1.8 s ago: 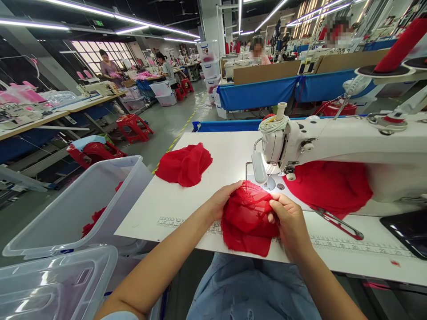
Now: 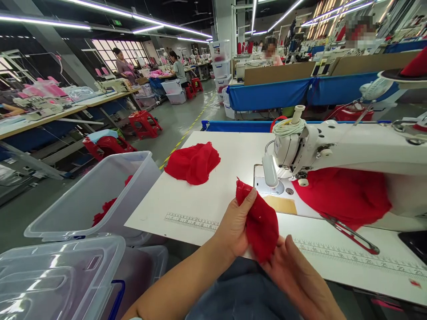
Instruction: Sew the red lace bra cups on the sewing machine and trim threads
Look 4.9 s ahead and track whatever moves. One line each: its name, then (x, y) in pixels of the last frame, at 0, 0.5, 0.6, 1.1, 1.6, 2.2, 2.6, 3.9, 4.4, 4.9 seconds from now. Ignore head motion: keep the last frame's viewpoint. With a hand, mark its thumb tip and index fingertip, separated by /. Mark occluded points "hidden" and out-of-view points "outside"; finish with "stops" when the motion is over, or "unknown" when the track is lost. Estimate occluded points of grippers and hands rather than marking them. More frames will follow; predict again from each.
red lace bra cup: (261, 224) (273, 218) (273, 219) (268, 221) (268, 211) (260, 202) (252, 207) (267, 226) (269, 223) (267, 220)
left hand: (259, 188)/(254, 199) (262, 187)/(259, 194) (265, 190)/(263, 194) (252, 186)/(249, 188) (269, 199)/(270, 198) (250, 180)/(252, 181) (250, 186)/(249, 187) (268, 212)/(273, 200) (263, 214)/(276, 199) (257, 207)/(268, 193)
right hand: (286, 231)/(270, 230) (290, 222)/(285, 209) (293, 220)/(283, 207) (272, 229)/(266, 226) (269, 209)/(265, 209) (267, 212)/(266, 222) (252, 235)/(258, 251) (279, 206)/(275, 210) (281, 204)/(273, 205) (268, 210)/(268, 209)

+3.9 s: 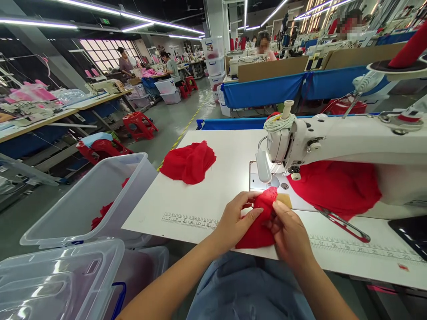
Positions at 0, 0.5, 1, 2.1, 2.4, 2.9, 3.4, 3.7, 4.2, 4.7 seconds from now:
red lace bra cup: (261, 220) (263, 218) (261, 215) (261, 212) (261, 213) (292, 227) (286, 233) (298, 224) (311, 224) (338, 232)
left hand: (261, 207)/(267, 195) (257, 209)/(269, 194) (252, 202)/(262, 189) (253, 202)/(261, 187) (256, 204)/(263, 188) (262, 221)/(262, 220) (262, 205)/(269, 212) (261, 213)/(270, 191) (282, 211)/(289, 197) (297, 235)/(292, 200)
right hand: (272, 200)/(269, 204) (274, 199)/(267, 200) (261, 205)/(262, 204) (259, 202)/(262, 206) (261, 197)/(260, 199) (316, 214)/(314, 209) (321, 212)/(310, 211) (336, 215)/(328, 207) (343, 221)/(335, 205) (368, 239)/(343, 216)

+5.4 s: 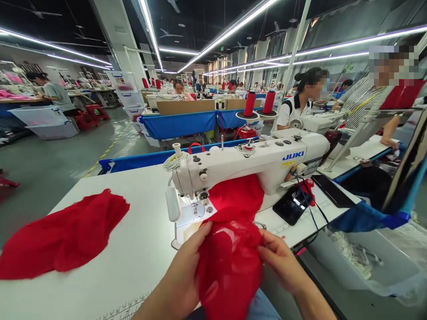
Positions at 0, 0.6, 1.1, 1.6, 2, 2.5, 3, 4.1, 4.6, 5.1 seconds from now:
red lace bra cup: (230, 264) (243, 201) (237, 205) stops
red lace bra cup: (75, 233) (75, 233) (75, 233) (64, 235) (150, 261) (173, 270) (174, 298) (180, 291) (174, 294) (170, 290)
left hand: (218, 226)/(223, 228) (235, 203)/(233, 183) (150, 238)/(140, 251) (43, 216)/(39, 228) (117, 259)/(126, 255) (154, 278)/(153, 259) (159, 262)/(156, 265) (141, 254)/(149, 257) (138, 238)/(143, 248) (144, 224)/(138, 237)

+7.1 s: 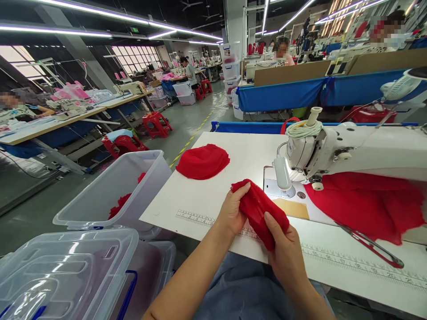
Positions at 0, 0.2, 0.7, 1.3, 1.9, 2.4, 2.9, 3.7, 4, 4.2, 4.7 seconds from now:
red lace bra cup: (260, 212) (256, 215) (255, 208) (245, 212) (242, 208) (257, 212) (251, 217) (259, 229) (256, 230) (255, 231) (251, 231)
left hand: (250, 183)/(248, 186) (246, 181)/(243, 186) (248, 177)/(242, 183) (238, 174)/(233, 182) (234, 172)/(229, 183) (259, 186)/(254, 199) (242, 174)/(237, 185) (251, 193)/(254, 198) (254, 192)/(252, 194) (250, 181)/(249, 192) (251, 179)/(249, 187)
right hand: (263, 213)/(260, 218) (255, 222)/(258, 240) (260, 219)/(256, 227) (251, 235)/(254, 253) (250, 244)/(262, 267) (267, 217)/(262, 216) (254, 239)/(259, 258) (268, 234)/(279, 255) (269, 242)/(278, 261) (264, 244)/(278, 268) (260, 243)/(274, 267)

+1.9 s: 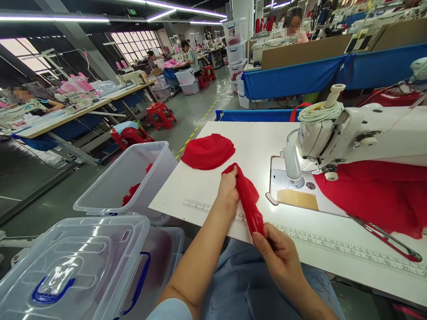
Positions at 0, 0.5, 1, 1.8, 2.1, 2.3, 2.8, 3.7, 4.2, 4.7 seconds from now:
red lace bra cup: (248, 198) (264, 202) (257, 207) (266, 220) (263, 220) (262, 222) (257, 221) (295, 225) (303, 230) (305, 236)
left hand: (239, 162)/(234, 174) (267, 176)/(261, 189) (249, 164)/(242, 175) (257, 184)/(261, 189) (261, 182)/(259, 185) (257, 172)/(256, 182) (258, 169)/(255, 178) (281, 190)/(280, 187) (291, 190)/(283, 197) (307, 200)/(303, 204)
right hand: (256, 234)/(268, 256) (274, 208)/(268, 207) (260, 229)/(265, 248) (275, 225)/(286, 245) (276, 232)/(285, 251) (271, 235)/(285, 257) (266, 233)/(280, 257) (308, 220)/(315, 241) (320, 225)/(326, 244) (300, 197)/(294, 196)

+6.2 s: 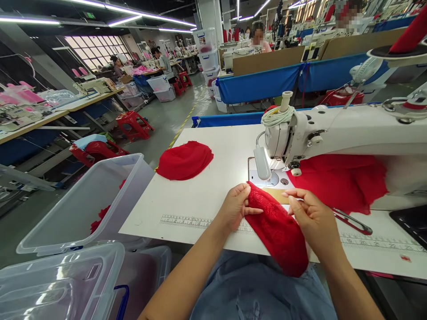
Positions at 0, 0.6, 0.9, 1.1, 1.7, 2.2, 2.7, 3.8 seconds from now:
red lace bra cup: (280, 229) (263, 216) (255, 202) (251, 208) (249, 216) (241, 214) (230, 206) (238, 215)
left hand: (257, 184)/(254, 194) (245, 179)/(248, 187) (248, 193)/(255, 192) (234, 187)/(242, 185) (226, 182)/(226, 184) (221, 177)/(220, 181) (223, 168)/(222, 184) (225, 170)/(223, 184)
right hand: (288, 197)/(284, 196) (277, 220)/(277, 216) (265, 225)/(260, 219) (273, 217)/(264, 211) (261, 231)/(256, 240) (250, 241)/(258, 267) (249, 215)/(250, 231) (254, 247)/(263, 266)

